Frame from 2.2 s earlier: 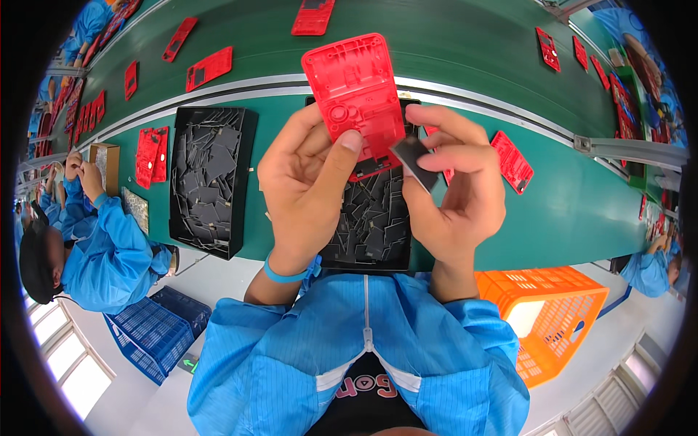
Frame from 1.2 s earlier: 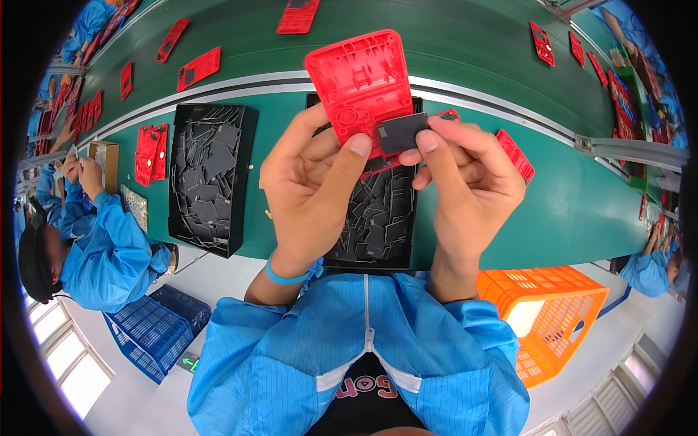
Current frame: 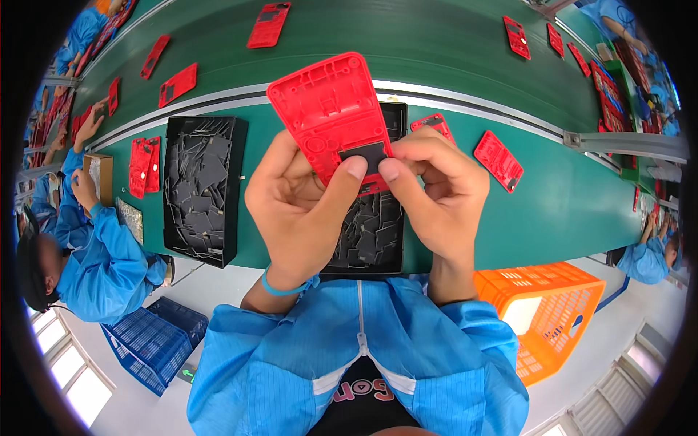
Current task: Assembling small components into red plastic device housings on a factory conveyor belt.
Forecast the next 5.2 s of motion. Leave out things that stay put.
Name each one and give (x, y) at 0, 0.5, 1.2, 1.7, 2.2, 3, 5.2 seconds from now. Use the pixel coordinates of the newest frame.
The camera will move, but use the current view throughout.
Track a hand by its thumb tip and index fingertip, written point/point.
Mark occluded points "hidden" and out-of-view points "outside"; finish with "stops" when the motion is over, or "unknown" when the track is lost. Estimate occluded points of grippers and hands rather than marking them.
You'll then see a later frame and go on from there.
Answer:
red plastic housing: (333, 120) (356, 130) (402, 43) stops
red plastic housing: (434, 129) (434, 129) (438, 147) (443, 55) stops
red plastic housing: (498, 160) (498, 160) (498, 160) (498, 160) (429, 165) (251, 160) (288, 177)
flat black rectangular component: (364, 158) (372, 166) (404, 48) stops
left hand: (356, 162)/(336, 116) (371, 168)/(362, 120) (299, 108)/(298, 86) (291, 122)/(300, 101) (353, 147)/(358, 127) (274, 164)/(267, 136) (312, 180)/(309, 139)
right hand: (385, 164)/(395, 154) (379, 161)/(400, 173) (432, 135)/(465, 114) (464, 67)/(494, 56) (423, 185)/(445, 136) (364, 148)/(361, 132) (390, 181)/(382, 156)

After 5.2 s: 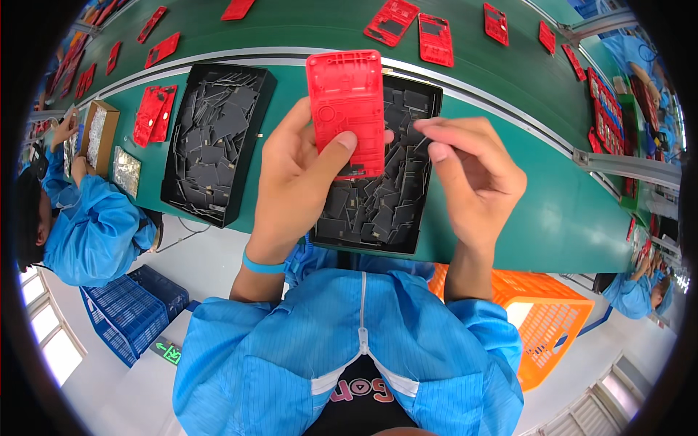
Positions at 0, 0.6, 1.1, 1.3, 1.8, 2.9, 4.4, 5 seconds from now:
red plastic housing: (347, 112) (362, 110) (362, 110) (357, 110) (369, 123) (438, 42) stops
red plastic housing: (546, 37) (546, 37) (546, 37) (546, 37) (546, 37) (519, 19) (368, 66) (371, 77)
flat black rectangular component: (420, 142) (386, 143) (387, 144) (380, 144) (386, 157) (442, 50) stops
flat black rectangular component: hidden hidden hidden hidden hidden hidden (401, 92) (394, 105)
left hand: (353, 134)/(354, 96) (359, 144)/(359, 101) (364, 146)/(366, 101) (361, 144)/(362, 102) (381, 159)/(377, 113) (346, 76)/(346, 57) (361, 89)/(358, 53) (365, 106)/(365, 67)
right hand: (429, 150)/(430, 122) (406, 151)/(411, 128) (405, 154)/(411, 133) (395, 155)/(402, 135) (394, 165)/(403, 155) (504, 20)/(530, 24) (419, 108)/(428, 82) (411, 122)/(414, 97)

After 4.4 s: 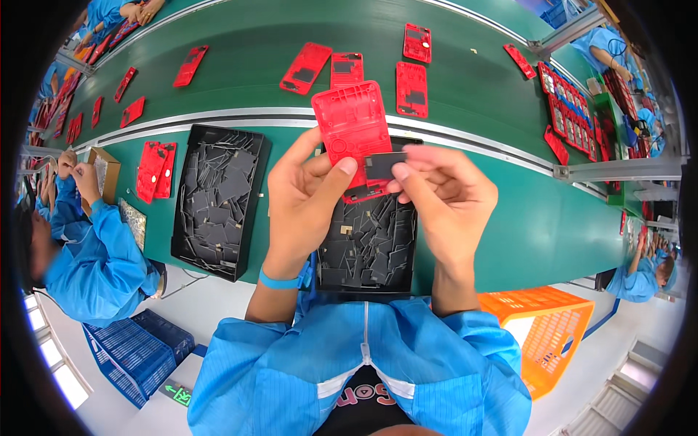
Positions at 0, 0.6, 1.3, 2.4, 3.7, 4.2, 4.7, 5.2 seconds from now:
red plastic housing: (354, 136) (358, 150) (353, 157) (420, 64) stops
red plastic housing: (519, 61) (519, 61) (519, 61) (499, 47) (320, 155) (325, 158) (343, 167) (350, 173)
flat black rectangular component: (385, 166) (381, 185) (381, 187) (424, 72) stops
flat black rectangular component: hidden hidden hidden hidden hidden (386, 168) (374, 186) (377, 197)
left hand: (351, 161)/(345, 124) (355, 178)/(353, 140) (365, 187)/(355, 143) (328, 140)/(335, 118) (318, 165)/(324, 144) (324, 170)/(324, 151) (347, 184)/(342, 159) (352, 192)/(345, 165)
right hand: (402, 173)/(408, 147) (396, 187)/(397, 165) (387, 192)/(395, 176) (490, 56)/(502, 47) (369, 188)/(375, 175) (399, 174)/(402, 160) (398, 187)/(402, 170) (400, 192)/(401, 173)

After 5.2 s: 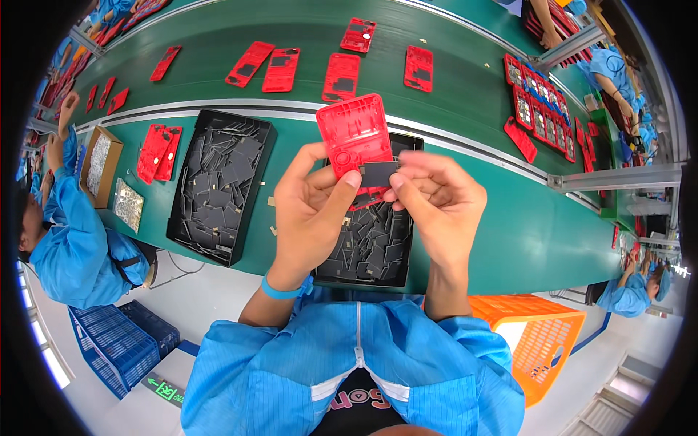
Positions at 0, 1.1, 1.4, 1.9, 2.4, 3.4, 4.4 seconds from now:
red plastic housing: (357, 147) (365, 173) (382, 178) (463, 86) (441, 82) stops
red plastic housing: (520, 140) (520, 140) (520, 140) (520, 140) (512, 137) (359, 158) (390, 163)
flat black rectangular component: (378, 174) (387, 195) (397, 204) (463, 95) (443, 89) stops
flat black rectangular component: hidden hidden hidden hidden hidden (434, 185) (403, 184)
left hand: (354, 175)/(348, 151) (377, 196)/(373, 164) (391, 203)/(391, 171) (388, 169)/(383, 131) (371, 157)/(377, 137) (335, 164)/(342, 138) (375, 191)/(365, 160)
right hand: (398, 179)/(400, 161) (392, 199)/(398, 192) (395, 197)/(409, 207) (464, 91)/(465, 97) (507, 149)/(522, 142) (448, 189)/(448, 183) (419, 193)/(421, 175)

